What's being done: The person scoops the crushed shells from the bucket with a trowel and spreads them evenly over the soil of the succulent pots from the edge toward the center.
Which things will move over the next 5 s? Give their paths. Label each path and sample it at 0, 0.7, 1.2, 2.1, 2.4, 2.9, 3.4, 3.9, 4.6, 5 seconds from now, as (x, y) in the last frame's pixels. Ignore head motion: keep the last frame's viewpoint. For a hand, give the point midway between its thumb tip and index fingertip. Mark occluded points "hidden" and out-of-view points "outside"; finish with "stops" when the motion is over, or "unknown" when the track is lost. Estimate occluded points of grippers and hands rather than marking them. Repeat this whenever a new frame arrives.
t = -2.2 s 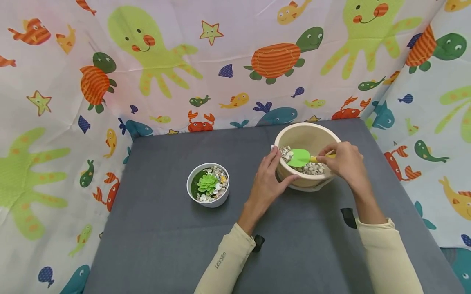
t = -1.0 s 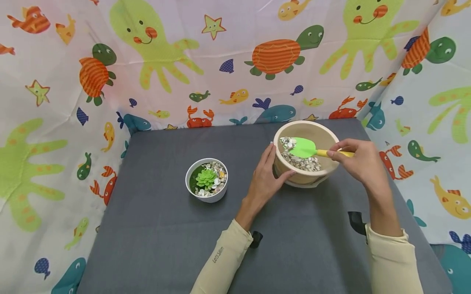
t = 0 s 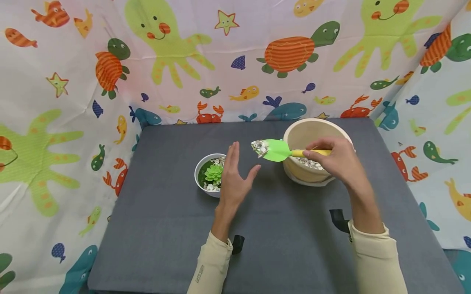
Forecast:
green trowel with yellow handle: (289, 152) (257, 157) (234, 167) (228, 164) (253, 147) (339, 137) (326, 148) (319, 152) (321, 153) (327, 153)
left hand: (250, 154) (217, 164) (210, 174) (210, 176) (212, 180) (228, 175) (300, 155) stops
right hand: (305, 151) (271, 154) (244, 165) (237, 166) (266, 151) (345, 141) (334, 148) (322, 150) (333, 150) (343, 150)

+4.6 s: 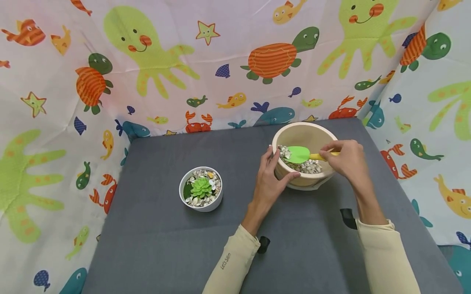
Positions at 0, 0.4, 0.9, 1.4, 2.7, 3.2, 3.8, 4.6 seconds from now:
green trowel with yellow handle: (310, 156) (315, 156) (321, 153) (304, 156) (238, 171) (215, 179) (208, 177) (310, 140)
left hand: (290, 161) (290, 161) (288, 160) (268, 162) (199, 174) (195, 186) (194, 186) (206, 178)
right hand: (321, 152) (331, 152) (339, 150) (322, 151) (252, 165) (225, 175) (215, 178) (318, 143)

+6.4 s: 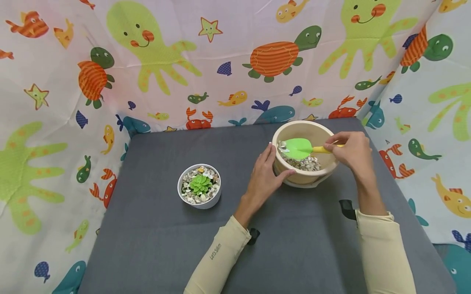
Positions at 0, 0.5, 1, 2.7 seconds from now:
green trowel with yellow handle: (312, 149) (318, 145) (276, 152) (322, 138)
small white succulent pot: (199, 186) (199, 186) (199, 186) (206, 178)
left hand: (285, 158) (275, 158) (231, 164) (202, 174)
right hand: (327, 145) (335, 140) (293, 146) (332, 138)

